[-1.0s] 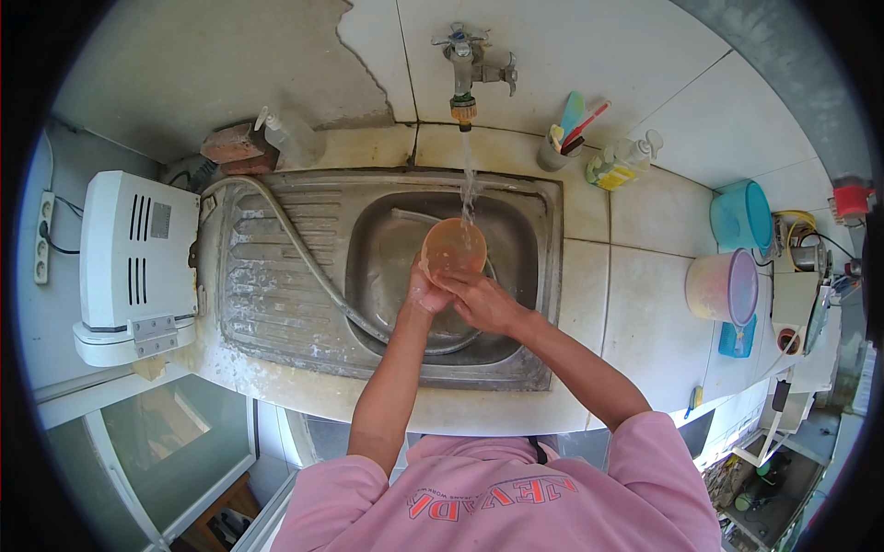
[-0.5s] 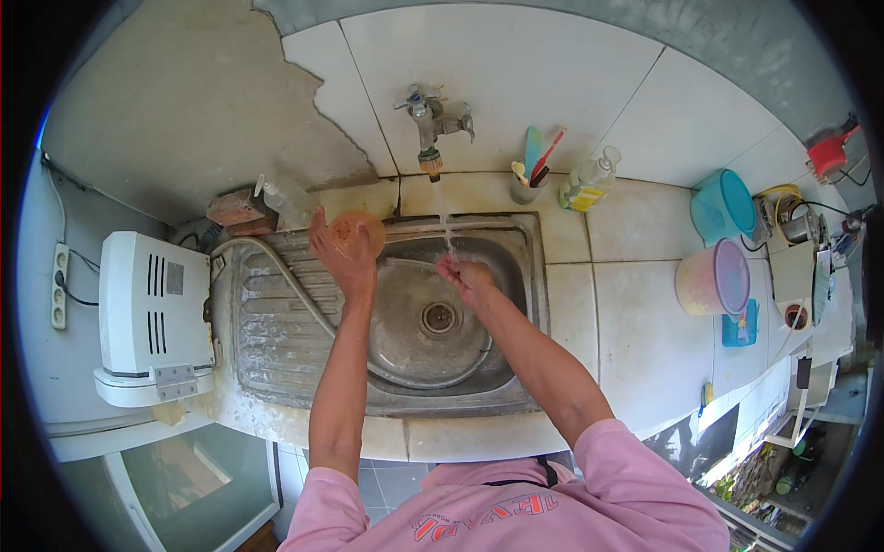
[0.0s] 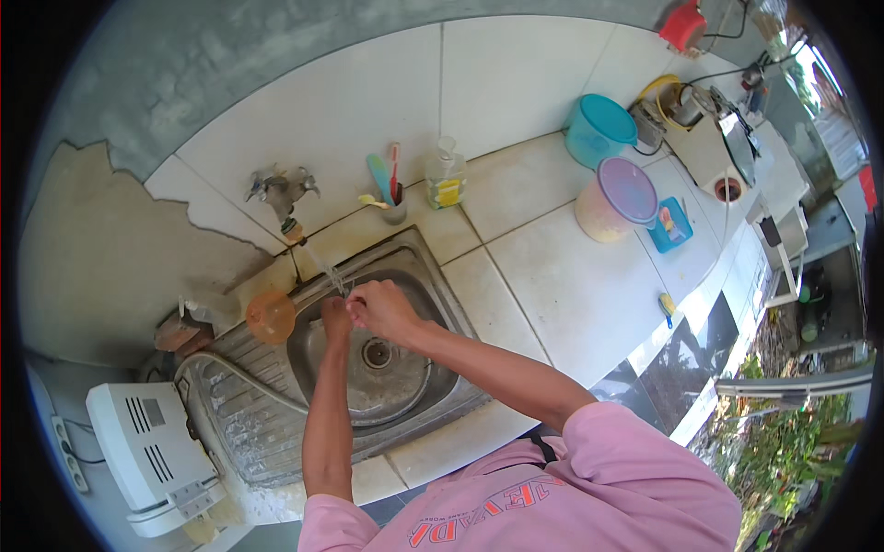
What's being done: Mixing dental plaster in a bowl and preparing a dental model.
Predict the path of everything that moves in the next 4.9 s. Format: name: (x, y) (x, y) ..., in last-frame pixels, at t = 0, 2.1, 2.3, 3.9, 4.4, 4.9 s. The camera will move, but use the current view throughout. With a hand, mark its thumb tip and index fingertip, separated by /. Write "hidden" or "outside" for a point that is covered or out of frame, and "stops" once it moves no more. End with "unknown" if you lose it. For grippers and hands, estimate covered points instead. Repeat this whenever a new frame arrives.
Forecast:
left hand: (380, 287)/(373, 289) (782, 312)/(775, 311) (749, 298)/(740, 294) (773, 254)/(769, 246) (800, 265)/(796, 262) (839, 253)/(839, 250)
right hand: (386, 288)/(385, 296) (807, 440)/(808, 428) (698, 469)/(706, 464) (791, 359)/(787, 362) (829, 320)/(827, 320) (857, 278)/(860, 280)

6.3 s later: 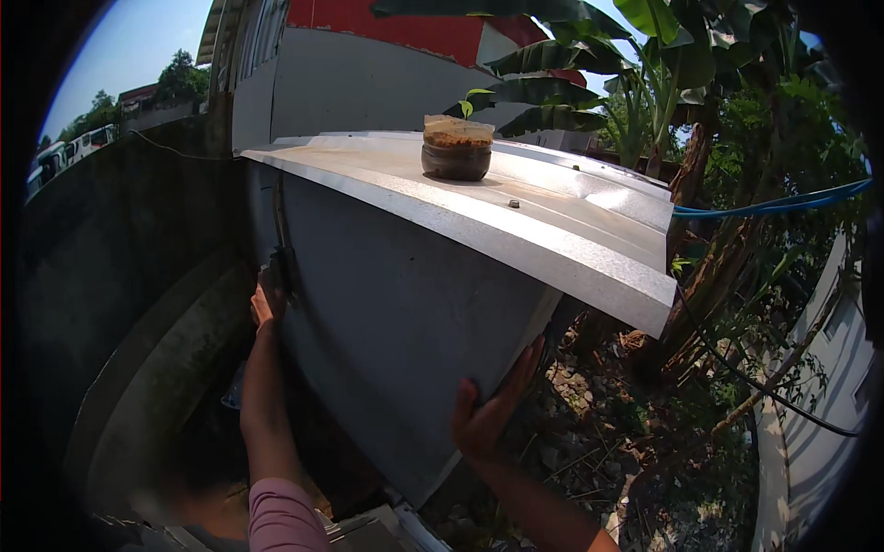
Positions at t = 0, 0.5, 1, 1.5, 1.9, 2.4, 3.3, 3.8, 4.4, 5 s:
left hand: (276, 287)/(269, 279) (404, 389)/(371, 365) outside unknown
right hand: (463, 382)/(533, 346) (454, 377)/(506, 344) outside unknown

